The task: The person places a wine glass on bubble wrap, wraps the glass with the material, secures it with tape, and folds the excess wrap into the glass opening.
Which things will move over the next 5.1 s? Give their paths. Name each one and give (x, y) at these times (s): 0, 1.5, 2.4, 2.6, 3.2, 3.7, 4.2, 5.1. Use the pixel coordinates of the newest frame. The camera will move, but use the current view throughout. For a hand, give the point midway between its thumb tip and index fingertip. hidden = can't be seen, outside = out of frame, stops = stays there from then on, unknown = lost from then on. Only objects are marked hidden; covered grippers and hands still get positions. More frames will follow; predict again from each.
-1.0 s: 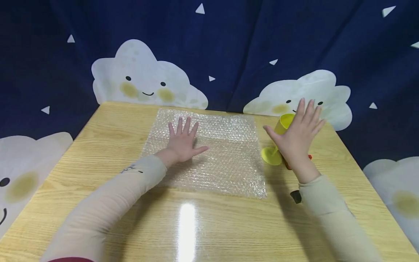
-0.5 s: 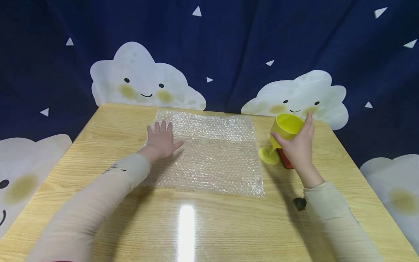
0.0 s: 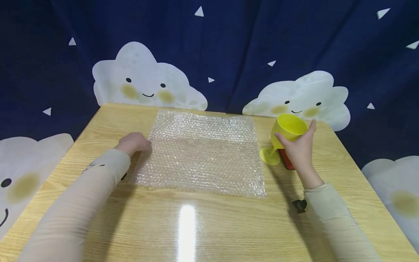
yellow plastic wine glass: (283, 135) (255, 128) (183, 137) (178, 142) (169, 146) stops
left hand: (147, 145) (147, 147) (149, 148) (150, 149) (150, 148) (149, 144) (154, 140) (168, 135)
right hand: (297, 125) (266, 119) (192, 125) (185, 130) (182, 137) (181, 136) (182, 134) (184, 134)

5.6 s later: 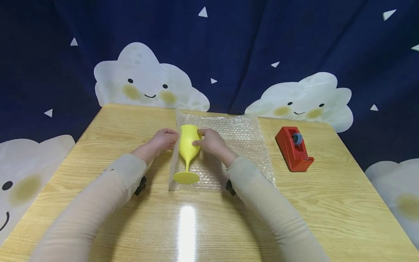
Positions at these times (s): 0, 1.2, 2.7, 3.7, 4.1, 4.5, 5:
yellow plastic wine glass: (189, 148) (194, 149) (199, 149) (201, 149) stops
left hand: (182, 135) (189, 136) (198, 137) (200, 136) (202, 137) (203, 137) (199, 135)
right hand: (198, 136) (209, 145) (207, 142) (213, 137) (212, 132) (210, 136) (212, 135)

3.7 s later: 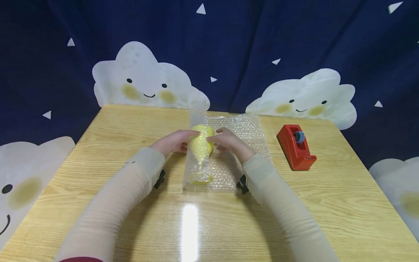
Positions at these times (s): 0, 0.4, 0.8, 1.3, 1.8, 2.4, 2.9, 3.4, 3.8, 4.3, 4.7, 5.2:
yellow plastic wine glass: (201, 148) (202, 149) (203, 149) (203, 149) (206, 149) (207, 149) (208, 149) (210, 149) (212, 149) (214, 149) stops
clear bubble wrap sheet: (214, 155) (215, 154) (216, 154) (216, 154) (218, 154) (216, 154) (217, 154) (219, 154) (220, 154) stops
left hand: (200, 136) (202, 136) (203, 136) (199, 135) (202, 137) (203, 137) (204, 138) (206, 138) (206, 138) (207, 138) stops
right hand: (213, 136) (212, 131) (211, 135) (213, 135) (215, 135) (214, 140) (216, 140) (222, 141) (225, 141) (221, 140) (222, 141) (224, 142)

